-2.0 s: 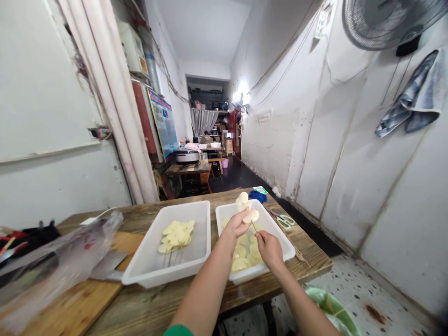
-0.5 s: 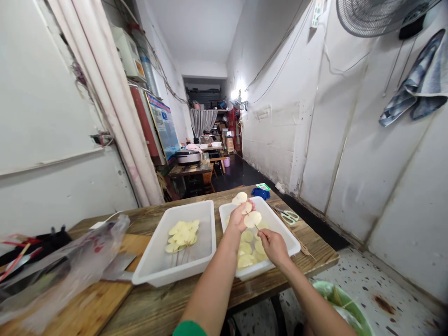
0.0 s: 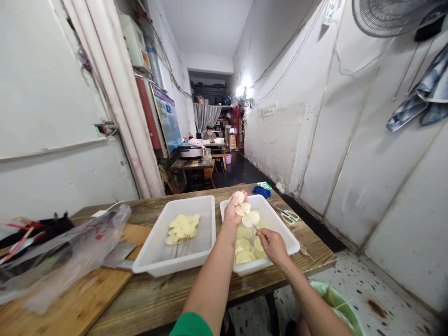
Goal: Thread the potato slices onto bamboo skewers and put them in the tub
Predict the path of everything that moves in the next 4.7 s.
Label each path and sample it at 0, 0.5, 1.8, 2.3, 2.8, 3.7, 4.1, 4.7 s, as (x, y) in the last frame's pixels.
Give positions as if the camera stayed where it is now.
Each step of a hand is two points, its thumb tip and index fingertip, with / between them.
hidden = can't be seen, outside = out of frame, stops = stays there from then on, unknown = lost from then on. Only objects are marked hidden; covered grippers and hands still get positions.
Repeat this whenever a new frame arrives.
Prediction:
bamboo skewer loaded with potato slices: (246, 211) (245, 213) (187, 213) (180, 220) hidden hidden hidden hidden
bamboo skewer: hidden hidden hidden hidden hidden (297, 211) (292, 201) (265, 230)
small potato slice: hidden hidden hidden hidden hidden (266, 219) (260, 211) (245, 205)
right hand: (259, 233)/(255, 238) (259, 232)/(256, 239) (204, 221)/(202, 227) (193, 220)/(195, 222) unknown

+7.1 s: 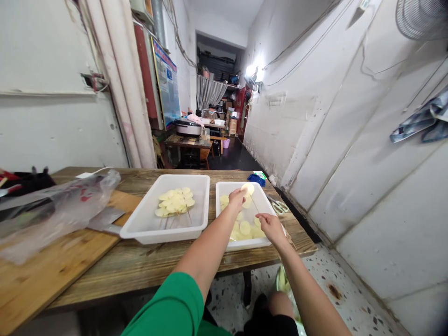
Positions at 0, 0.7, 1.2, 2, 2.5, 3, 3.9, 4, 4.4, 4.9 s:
left hand: (249, 188)/(246, 190) (247, 187)/(246, 187) (248, 188)/(248, 188) (251, 188)/(250, 190) (248, 188)/(245, 189) (247, 191)/(245, 191) (246, 184)/(250, 186) (244, 183)/(249, 185) stops

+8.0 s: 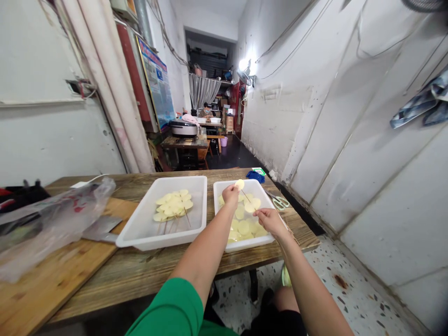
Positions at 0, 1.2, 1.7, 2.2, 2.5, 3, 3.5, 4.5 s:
small potato slice: (239, 185) (241, 186) (241, 187) (240, 188) (249, 191) (250, 187) (238, 183) (239, 186)

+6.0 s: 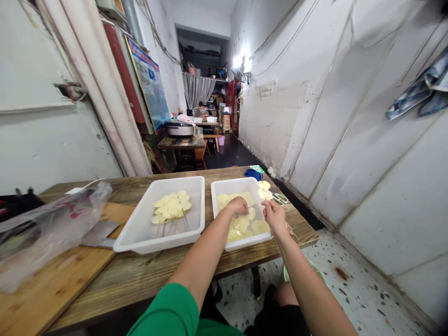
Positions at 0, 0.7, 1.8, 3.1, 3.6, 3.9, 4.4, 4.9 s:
bamboo skewer: (265, 196) (258, 198) (258, 199) (257, 198) (256, 197) (255, 197) (245, 200) (245, 200)
large potato slice: (265, 194) (258, 196) (257, 198) (257, 199) (257, 199) (256, 199) (248, 204) (248, 205)
small potato slice: (264, 185) (255, 188) (254, 189) (254, 190) (254, 190) (253, 190) (243, 196) (243, 197)
left hand: (247, 217)/(248, 210) (245, 188)/(241, 189) (238, 187)/(236, 186) (250, 214)/(246, 204) (246, 216)/(247, 209) (245, 203)/(241, 199) (230, 180)/(229, 182) (231, 179)/(230, 182)
right hand: (265, 202)/(260, 204) (260, 205)/(255, 207) (260, 206)/(255, 209) (258, 207)/(254, 210) (258, 207)/(254, 210) (258, 207)/(254, 209) (252, 212)/(249, 216) (253, 213)/(248, 217)

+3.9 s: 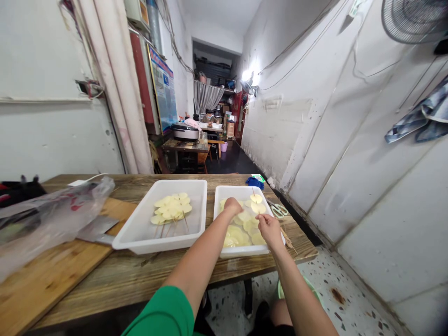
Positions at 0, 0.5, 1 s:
bamboo skewer: (257, 205) (247, 208) (247, 208)
large potato slice: (258, 208) (249, 212) (249, 213)
small potato slice: (255, 199) (245, 203) (245, 204)
left hand: (245, 211)/(241, 206) (232, 187)/(231, 188) (234, 186)/(233, 188)
right hand: (259, 216)/(254, 218) (253, 221)/(249, 224) (253, 221)/(248, 225)

